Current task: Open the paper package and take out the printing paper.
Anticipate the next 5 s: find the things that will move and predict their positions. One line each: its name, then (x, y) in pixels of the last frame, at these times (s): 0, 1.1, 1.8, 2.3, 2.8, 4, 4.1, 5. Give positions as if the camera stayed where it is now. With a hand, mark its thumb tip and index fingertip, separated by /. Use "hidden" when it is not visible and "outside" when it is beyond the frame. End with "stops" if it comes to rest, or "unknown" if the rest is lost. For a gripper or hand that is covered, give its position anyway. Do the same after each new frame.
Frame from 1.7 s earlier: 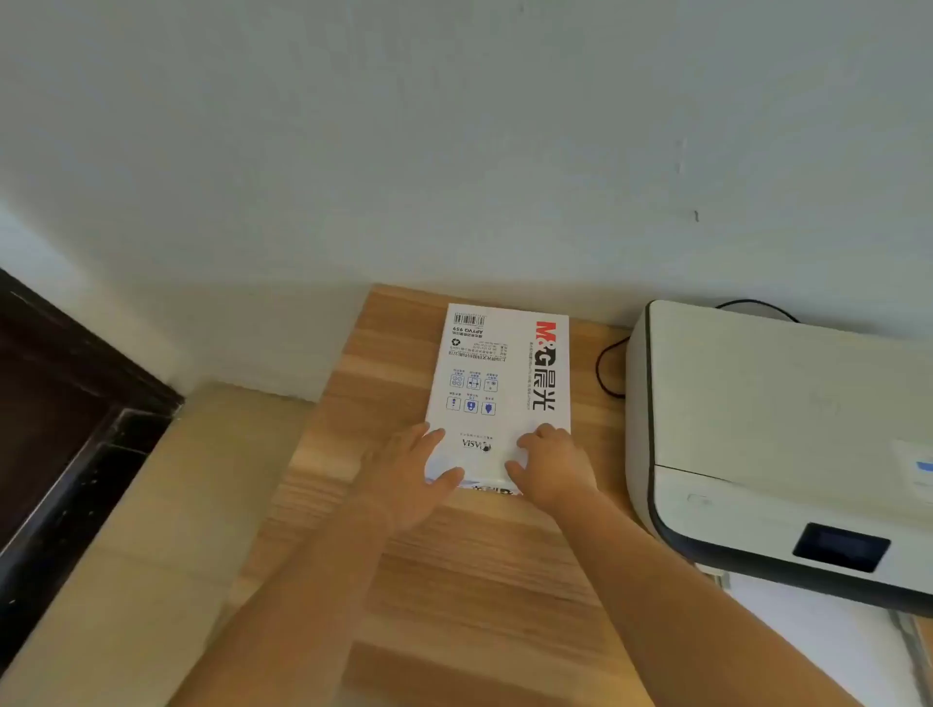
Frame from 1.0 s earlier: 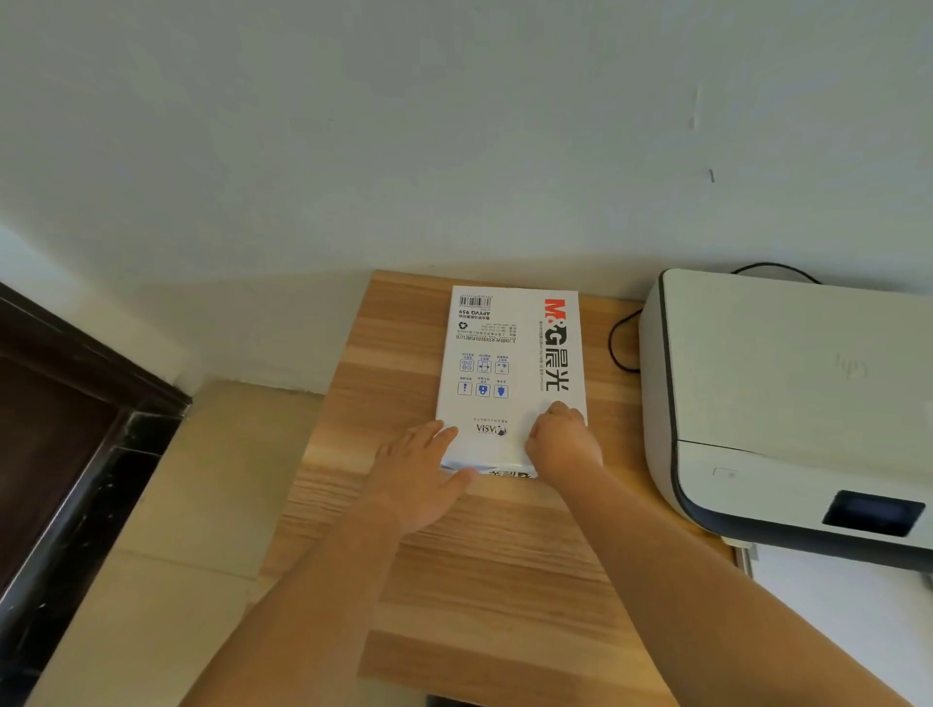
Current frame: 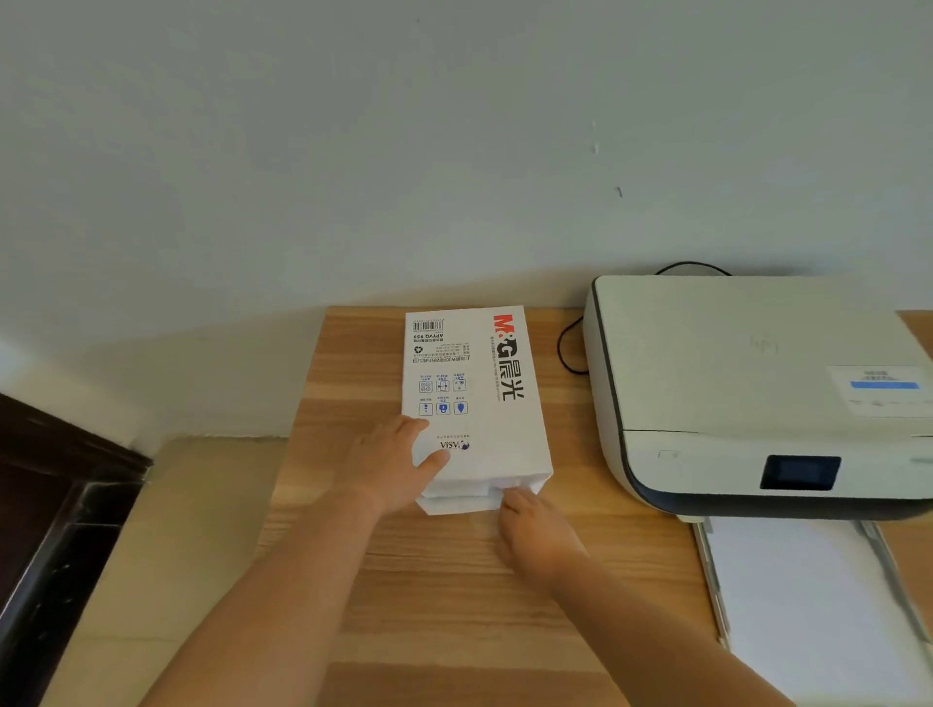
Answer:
left hand: (445, 446)/(427, 413) (476, 475)/(464, 434) (528, 501)/(527, 443) (523, 489)/(516, 492) (516, 463)/(516, 461) (442, 517)/(455, 488) (446, 491)/(460, 465) (439, 486)/(455, 471)
right hand: (500, 547)/(506, 532) (522, 492)/(548, 440) (560, 498)/(567, 447) (540, 496)/(555, 450) (533, 476)/(542, 430) (518, 447)/(527, 410) stops

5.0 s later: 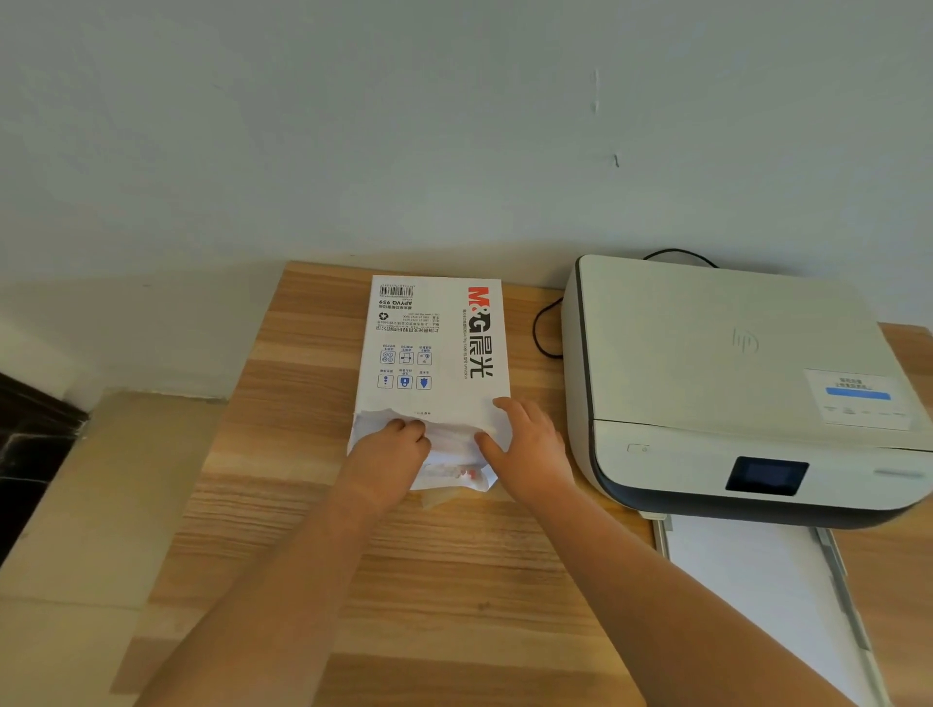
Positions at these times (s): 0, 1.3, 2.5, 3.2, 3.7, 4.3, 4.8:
white printing paper: hidden (439, 510) (425, 545) (427, 556) (430, 598) (399, 666) (420, 704)
left hand: (392, 465)/(411, 450) (400, 581)/(410, 570) (363, 545)/(360, 515) (357, 566)/(347, 521) (347, 643)/(333, 584) outside/(274, 637) outside/(262, 685)
right hand: (481, 431)/(496, 396) (506, 496)/(524, 483) (496, 541)/(500, 528) (500, 557)/(504, 516) (510, 620)/(518, 558) (520, 684)/(516, 630) outside/(585, 637)

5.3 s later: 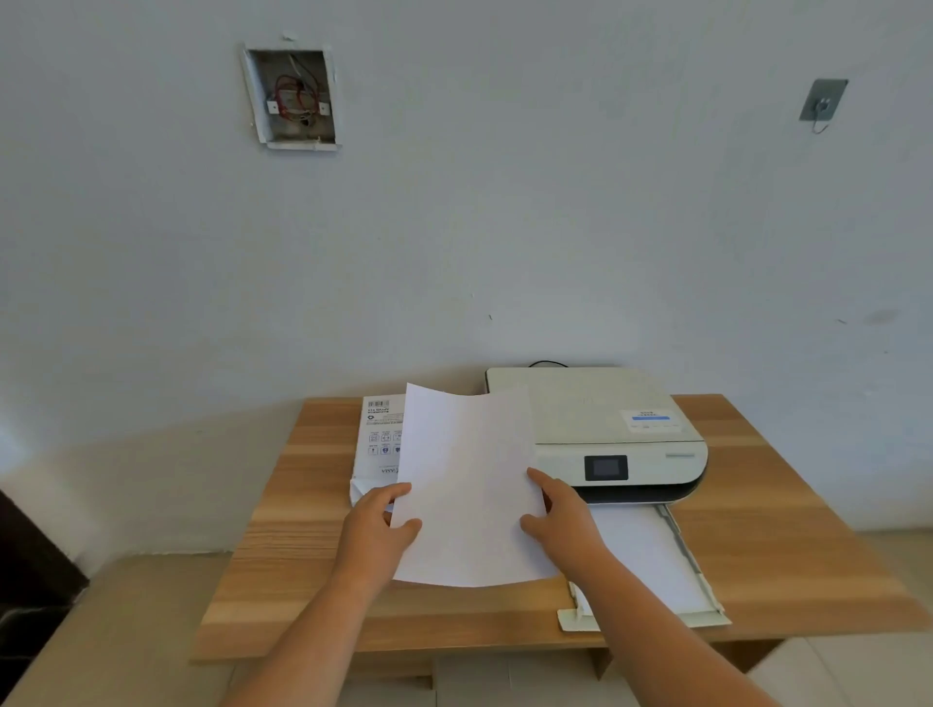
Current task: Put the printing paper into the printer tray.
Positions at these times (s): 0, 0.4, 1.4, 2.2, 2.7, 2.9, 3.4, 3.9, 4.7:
white printing paper: (466, 487) (544, 478) (640, 486) (680, 538) (673, 576) (667, 584) (667, 606) (659, 597) (637, 561)
left hand: (416, 519)/(409, 484) (500, 513)/(486, 482) (599, 511)/(584, 481) (650, 569)/(631, 544) (643, 601)/(626, 576) (635, 609)/(621, 585) (638, 644)/(622, 618) (628, 628)/(609, 607) (594, 564)/(575, 554)
right hand: (524, 517)/(530, 467) (606, 500)/(600, 453) (708, 510)/(699, 470) (740, 555)/(719, 520) (736, 600)/(718, 570) (731, 608)/(714, 580) (733, 635)/(716, 608) (724, 624)/(709, 598) (694, 559)/(681, 546)

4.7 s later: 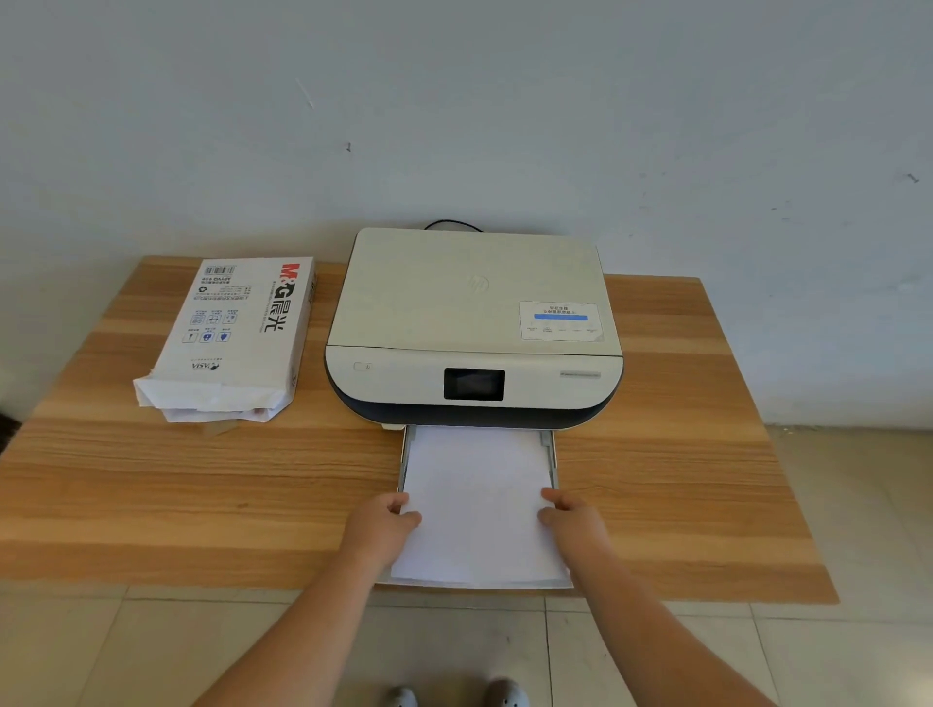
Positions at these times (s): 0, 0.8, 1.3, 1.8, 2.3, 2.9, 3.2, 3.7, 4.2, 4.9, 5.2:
left hand: (415, 510)/(404, 491) (418, 504)/(415, 478) (409, 491)/(410, 473) (449, 503)/(456, 465) (450, 514)/(455, 470) (445, 521)/(452, 472) (446, 517)/(454, 468) stops
right hand: (549, 513)/(546, 489) (534, 502)/(539, 471) (554, 498)/(550, 486) (498, 502)/(495, 461) (504, 510)/(497, 467) (505, 513)/(500, 469) (506, 512)/(499, 466) (500, 510)/(498, 463) stops

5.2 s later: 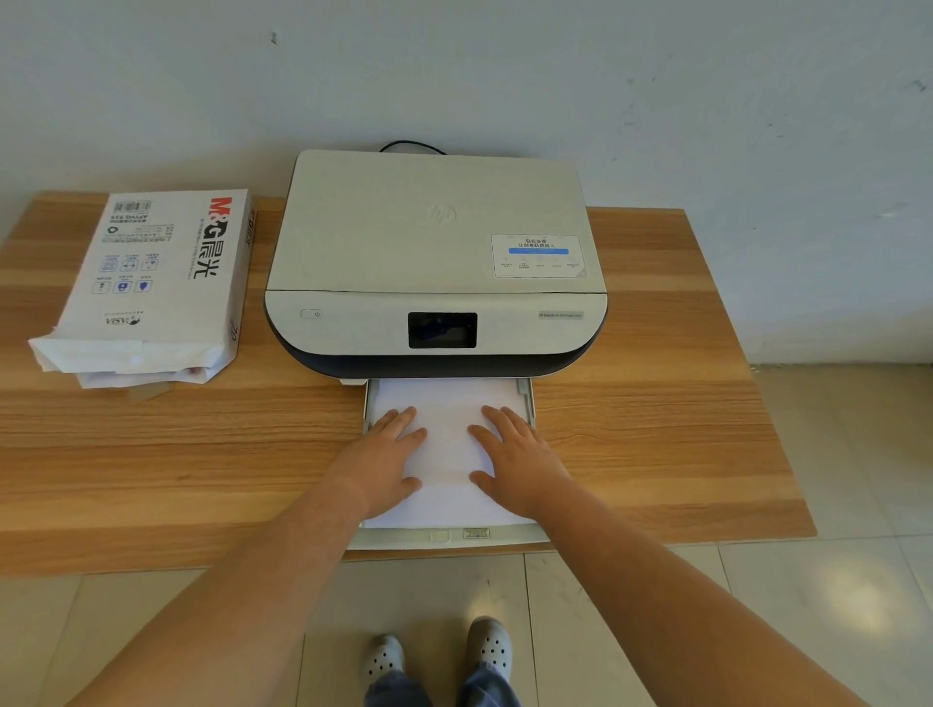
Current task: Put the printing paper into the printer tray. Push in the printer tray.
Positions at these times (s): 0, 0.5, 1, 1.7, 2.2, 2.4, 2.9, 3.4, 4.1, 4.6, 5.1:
left hand: (420, 471)/(425, 417) (421, 472)/(424, 412) (411, 440)/(407, 394) (377, 435)/(364, 455) (371, 431)/(366, 446) (372, 432)/(366, 446) (374, 428)/(368, 441) (376, 427)/(369, 436) (375, 426)/(368, 430) (390, 425)/(372, 432) (384, 431)/(373, 438)
right hand: (472, 466)/(472, 417) (471, 465)/(471, 415) (511, 407)/(515, 393) (525, 433)/(537, 450) (535, 430)/(537, 446) (536, 431)/(537, 440) (533, 430)/(535, 438) (532, 429)/(534, 438) (530, 431)/(535, 444) (529, 427)/(535, 438) (524, 424)/(535, 437)

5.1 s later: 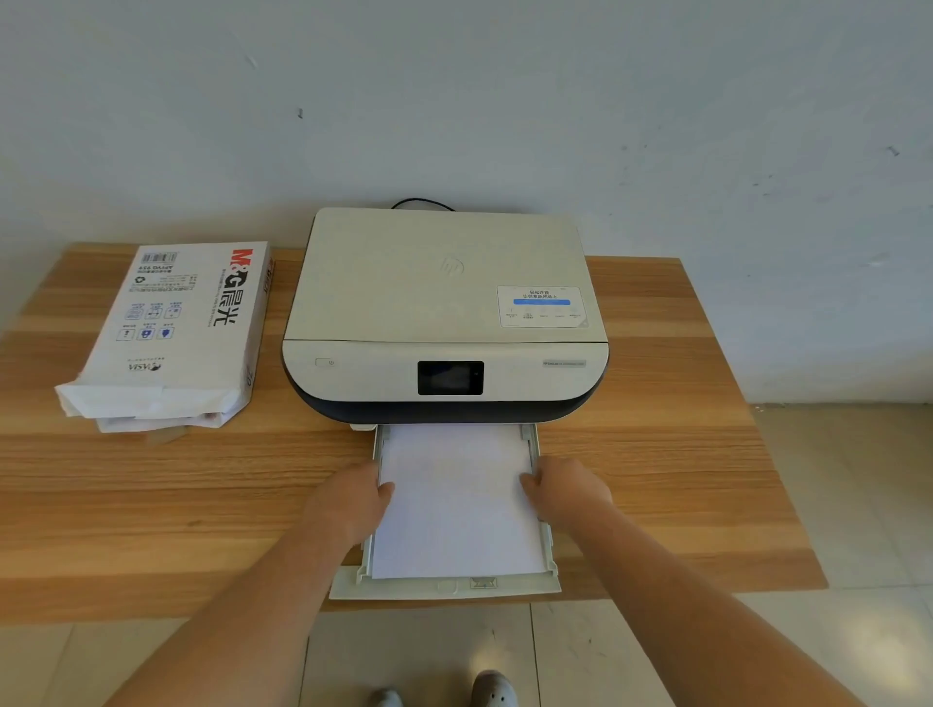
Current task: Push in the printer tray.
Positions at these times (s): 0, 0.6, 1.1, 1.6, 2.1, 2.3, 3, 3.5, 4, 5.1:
white printing paper: (456, 499) (456, 499) (456, 496) (456, 493) (456, 487) (456, 484) (456, 461) (454, 445) (454, 439) (453, 435)
printer paper tray: (455, 512) (455, 512) (457, 510) (456, 504) (456, 496) (456, 493) (456, 471) (454, 456) (454, 450) (453, 445)
left hand: (392, 476)/(381, 484) (432, 589)/(419, 512) (422, 614)/(413, 529) (419, 582)/(400, 513) (421, 567)/(398, 490) (424, 557)/(396, 474) (427, 501)/(407, 417) (416, 472)/(405, 386) (412, 461)/(401, 382) (409, 454)/(400, 386)
right hand: (530, 470)/(541, 483) (489, 571)/(503, 505) (484, 606)/(501, 509) (487, 571)/(500, 485) (488, 558)/(505, 470) (488, 549)/(507, 458) (486, 503)/(504, 426) (486, 471)/(498, 390) (489, 457)/(500, 380) (485, 447)/(499, 380)

